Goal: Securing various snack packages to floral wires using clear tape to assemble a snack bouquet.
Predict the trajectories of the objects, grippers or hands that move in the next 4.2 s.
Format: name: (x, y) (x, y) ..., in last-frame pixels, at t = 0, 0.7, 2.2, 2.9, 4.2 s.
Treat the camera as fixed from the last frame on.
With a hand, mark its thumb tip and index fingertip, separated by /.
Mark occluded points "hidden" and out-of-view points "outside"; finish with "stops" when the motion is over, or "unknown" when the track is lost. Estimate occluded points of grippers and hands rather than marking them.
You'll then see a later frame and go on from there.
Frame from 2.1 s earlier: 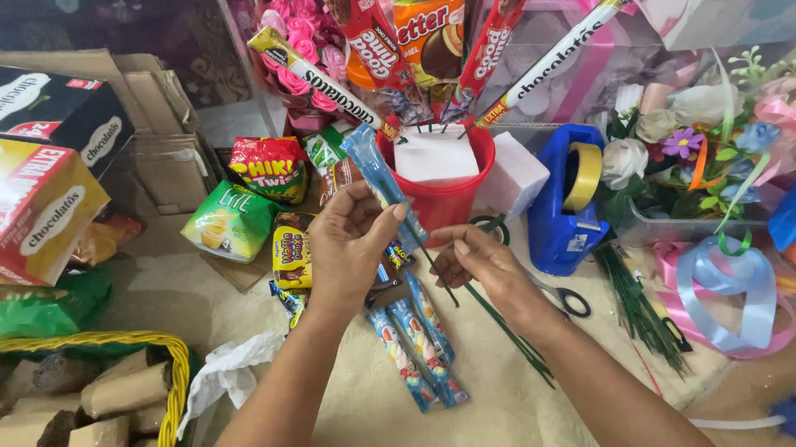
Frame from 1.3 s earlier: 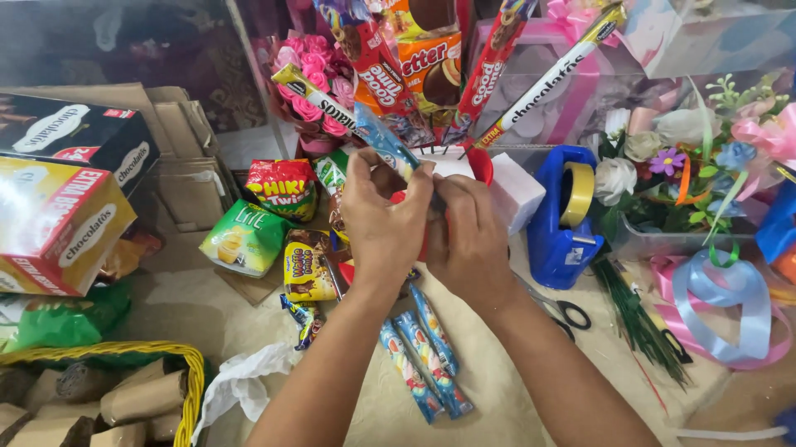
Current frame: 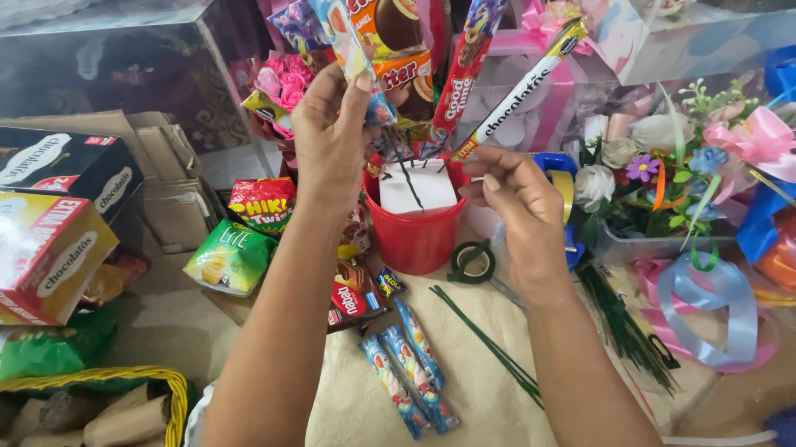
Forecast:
light blue snack packet with green floral wire: (352, 56) (383, 103) (377, 105) (377, 107) (384, 117)
left hand: (368, 76)/(372, 58) (397, 138)/(395, 119) (393, 139)/(389, 119) (394, 140)/(389, 119) (402, 153)/(400, 132)
right hand: (487, 180)/(479, 153) (488, 184)/(474, 159) (490, 182)/(473, 164) (480, 186)/(463, 169) (467, 193)/(451, 174)

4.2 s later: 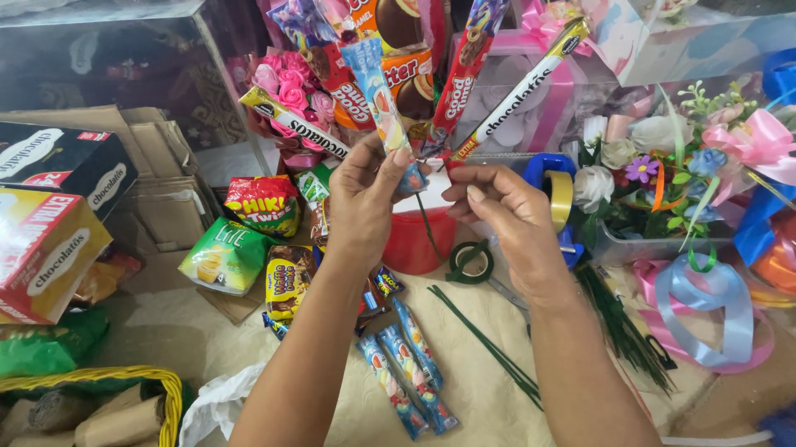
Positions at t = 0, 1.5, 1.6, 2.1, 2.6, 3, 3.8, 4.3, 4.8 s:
light blue snack packet with green floral wire: (386, 114) (411, 265) (411, 265) (412, 262) (412, 260) (411, 260) (420, 264) stops
left hand: (404, 151)/(402, 130) (440, 279)/(435, 247) (440, 277)/(434, 247) (437, 274)/(430, 245) (441, 273)/(431, 247) (440, 272)/(432, 251) stops
right hand: (470, 192)/(453, 173) (470, 287)/(462, 282) (468, 282)/(462, 277) (467, 284)/(460, 277) (464, 286)/(459, 279) (460, 292)/(456, 281) (561, 234)/(564, 248) (566, 226)/(562, 234) (577, 248)/(566, 257)

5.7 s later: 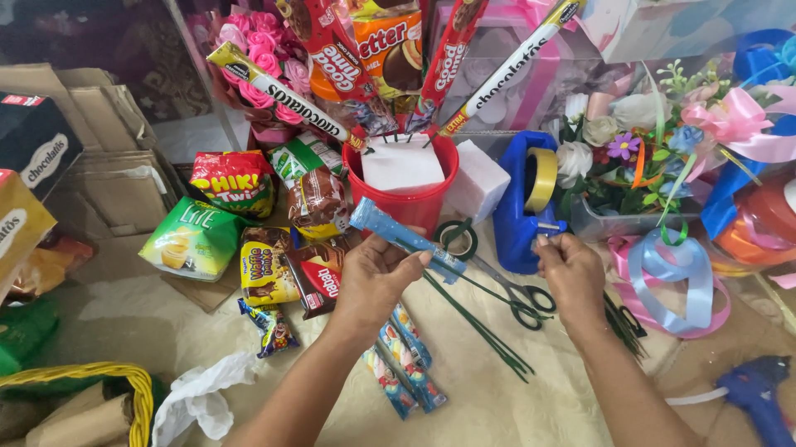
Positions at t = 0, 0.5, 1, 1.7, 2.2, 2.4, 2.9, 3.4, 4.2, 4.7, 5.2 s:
light blue snack packet with green floral wire: (407, 240) (407, 240) (406, 239) (426, 257) (434, 280) (435, 281) (436, 280) (437, 279) (443, 276) (450, 285) (439, 274)
left hand: (434, 255)/(427, 229) (435, 255)/(428, 229) (432, 255)/(426, 227) (443, 281)/(449, 253) (441, 299)/(428, 298) (439, 302)/(427, 301) (440, 302)/(426, 300) (442, 302)/(436, 281) (447, 301)/(447, 278) (449, 317)/(457, 295) (449, 297)/(467, 266)
right hand: (541, 239)/(537, 253) (544, 241)/(544, 255) (544, 247)/(550, 258) (484, 272)/(495, 288) (446, 278)/(465, 283) (440, 275)/(459, 278) (443, 276)/(465, 282) (445, 268)/(454, 276) (456, 263)/(476, 270) (450, 265)/(460, 283) (477, 291)/(461, 251)

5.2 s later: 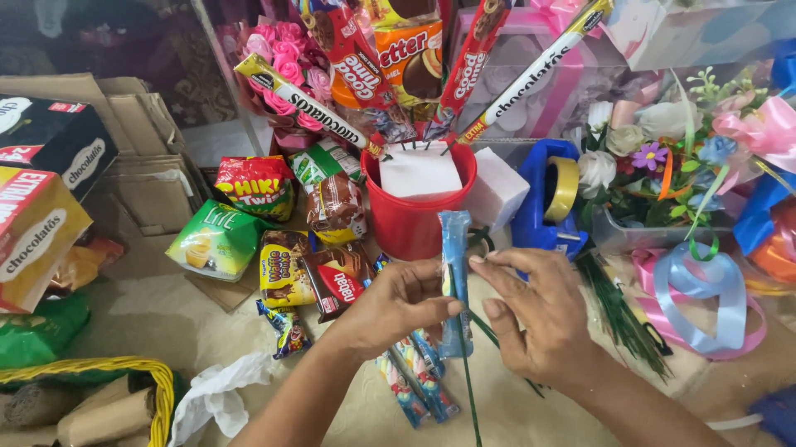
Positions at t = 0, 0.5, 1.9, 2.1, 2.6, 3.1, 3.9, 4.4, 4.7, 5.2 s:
light blue snack packet with green floral wire: (455, 283) (458, 291) (450, 289) (450, 282) (436, 249) (436, 241) (444, 240) (436, 239) (442, 240) (444, 240)
left hand: (464, 307)/(483, 276) (464, 313)/(490, 280) (459, 301)/(461, 298) (461, 298)/(467, 288) (452, 269)/(453, 248) (456, 275)/(453, 253) (473, 288)/(454, 251) (466, 282)/(452, 250) (470, 285)/(458, 249) (473, 287)/(462, 249)
right hand: (493, 302)/(478, 261) (504, 332)/(489, 239) (451, 347)/(443, 262) (457, 334)/(433, 242) (472, 332)/(469, 351) (475, 318)/(452, 317) (476, 316)/(462, 321) (482, 317)/(471, 301) (587, 222)/(583, 229) (567, 217)/(568, 226)

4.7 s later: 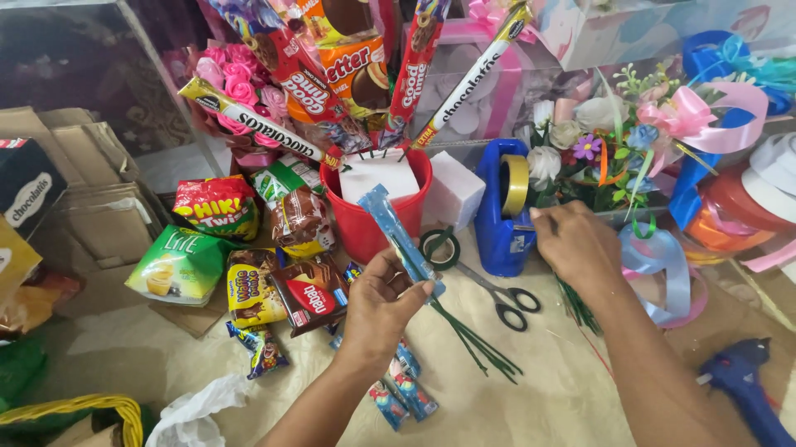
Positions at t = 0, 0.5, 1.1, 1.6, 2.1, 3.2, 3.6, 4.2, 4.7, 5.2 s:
light blue snack packet with green floral wire: (402, 242) (403, 241) (406, 244) (404, 241) (406, 241) (447, 266) (449, 265) (452, 264) (453, 257) (464, 263)
left hand: (433, 282)/(419, 249) (435, 284)/(422, 249) (436, 285)/(424, 250) (433, 284)/(423, 249) (435, 286)/(425, 257) (441, 315)/(444, 268) (440, 315)/(440, 259) (440, 314)/(449, 264) (439, 305)/(444, 252) (450, 311)/(454, 261)
right hand: (537, 212)/(536, 220) (521, 209)/(524, 218) (525, 237)/(519, 248) (521, 242)/(517, 261) (523, 243)/(531, 266) (448, 290)/(461, 296) (450, 286)/(471, 295) (458, 276)/(478, 285) (468, 280)/(460, 278) (467, 275)/(456, 275)

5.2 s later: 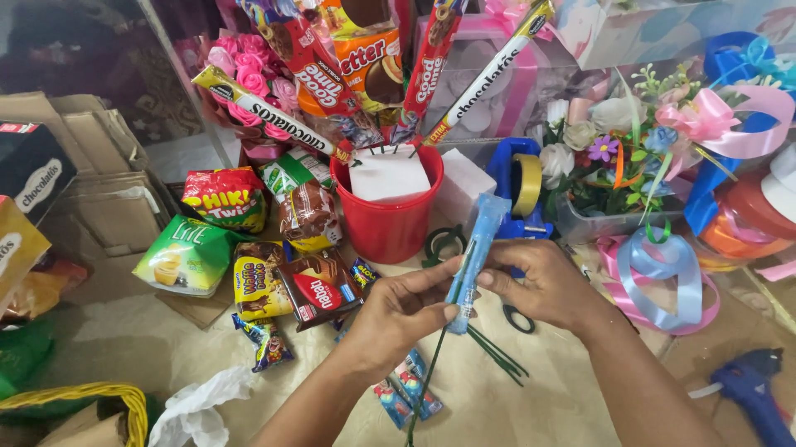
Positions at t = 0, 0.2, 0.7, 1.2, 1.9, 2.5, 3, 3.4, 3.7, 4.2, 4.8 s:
light blue snack packet with green floral wire: (474, 262) (463, 254) (469, 263) (461, 257) (455, 254) (444, 250) (446, 251) (447, 252) (447, 252) (444, 250) (430, 241)
left hand: (458, 311)/(463, 260) (451, 300)/(454, 253) (461, 303)/(460, 258) (457, 301)/(456, 248) (457, 302)/(428, 236) (450, 299)/(444, 250) (450, 299)/(443, 252) (452, 301)/(446, 254) (453, 302)/(447, 254) (451, 299)/(445, 253) (442, 283)/(432, 245)
right hand: (476, 274)/(464, 274) (514, 254)/(501, 232) (476, 307)/(454, 253) (490, 317)/(459, 246) (498, 269)/(498, 211) (538, 217)/(539, 220) (544, 222)/(546, 244) (536, 239)/(535, 256) (528, 244)/(529, 262) (529, 244)/(532, 264) (506, 274)/(509, 298)

